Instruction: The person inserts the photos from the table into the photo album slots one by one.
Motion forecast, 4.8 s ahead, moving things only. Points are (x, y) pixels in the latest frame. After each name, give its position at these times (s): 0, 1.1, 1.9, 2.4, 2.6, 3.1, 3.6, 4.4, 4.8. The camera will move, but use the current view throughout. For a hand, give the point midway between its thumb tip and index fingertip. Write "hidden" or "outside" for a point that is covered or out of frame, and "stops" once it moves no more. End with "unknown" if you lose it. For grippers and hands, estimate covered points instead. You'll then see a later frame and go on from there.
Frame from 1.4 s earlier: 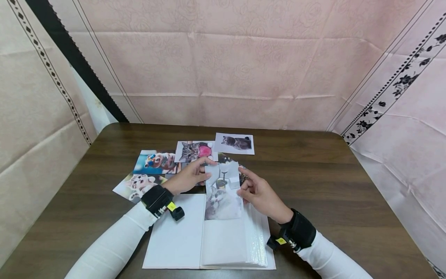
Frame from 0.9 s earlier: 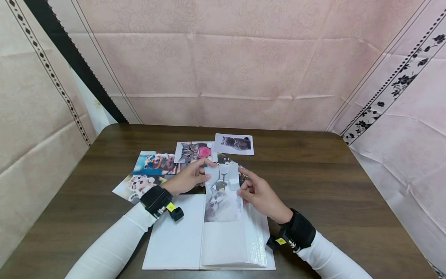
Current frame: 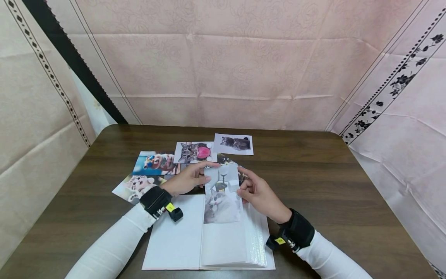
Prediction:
pale photo of a white cat: (223, 195) (223, 201) (223, 208) (222, 212) (222, 213) (222, 216) (223, 220) (224, 226) (224, 227)
left hand: (214, 172) (214, 176) (215, 180) (215, 183) (215, 183) (216, 186) (216, 189) (218, 193) (218, 195)
right hand: (236, 180) (236, 180) (235, 182) (235, 185) (235, 186) (235, 188) (234, 190) stops

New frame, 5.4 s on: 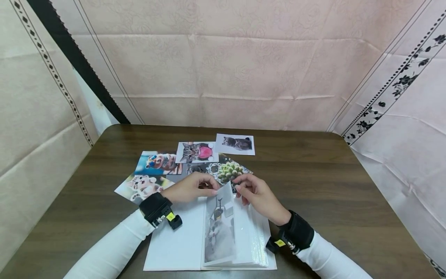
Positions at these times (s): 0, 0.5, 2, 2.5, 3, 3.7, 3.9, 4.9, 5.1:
left hand: (216, 193) (211, 188) (186, 197) (179, 204) stops
right hand: (234, 186) (235, 187) (234, 190) (233, 192) (233, 195) (237, 177) (240, 170) (238, 148) (236, 145)

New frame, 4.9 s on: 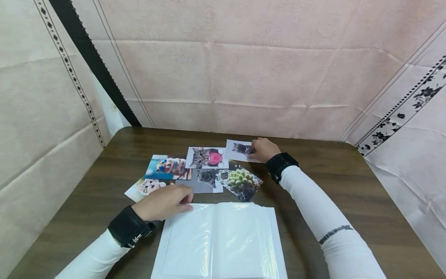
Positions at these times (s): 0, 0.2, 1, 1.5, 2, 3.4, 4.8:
photo of a sitting gray cat on white background: (245, 151) (245, 151) (247, 152) (250, 153) (252, 154) (243, 148) (218, 170)
right hand: (248, 154) (247, 151) (250, 151) (253, 151) (256, 148) (251, 141) (226, 162)

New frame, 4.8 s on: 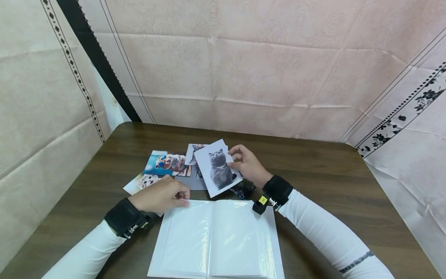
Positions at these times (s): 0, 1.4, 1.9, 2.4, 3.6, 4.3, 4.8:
photo of a sitting gray cat on white background: (218, 167) (204, 167) (202, 170) (203, 168) stops
right hand: (226, 159) (216, 170) stops

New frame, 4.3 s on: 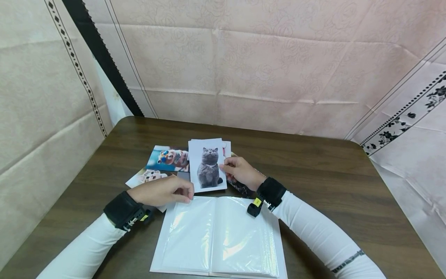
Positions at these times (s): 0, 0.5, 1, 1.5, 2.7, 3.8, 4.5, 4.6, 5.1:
photo of a sitting gray cat on white background: (208, 165) (208, 165) (208, 165) (208, 165) (200, 169) (196, 171) (198, 173) stops
left hand: (190, 202) (191, 203) (194, 200) (186, 201) (182, 196) (181, 192) (186, 186) (187, 183) (187, 174)
right hand: (220, 170) (221, 170) (221, 170) (221, 169) (214, 173) (211, 177) (212, 181) (212, 183) (210, 172)

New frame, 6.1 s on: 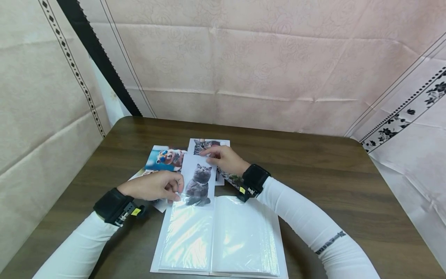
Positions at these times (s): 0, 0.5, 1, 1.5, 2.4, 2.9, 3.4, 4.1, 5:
photo of a sitting gray cat on white background: (197, 184) (196, 189) (195, 195) (195, 202) (193, 219) (190, 229) (190, 232) stops
left hand: (179, 197) (178, 197) (178, 197) (177, 197) (180, 192) (180, 192) (181, 194) (181, 195) (185, 166)
right hand: (202, 159) (201, 163) (201, 169) (201, 174) (199, 189) (197, 193) (197, 191) (204, 196) (229, 204)

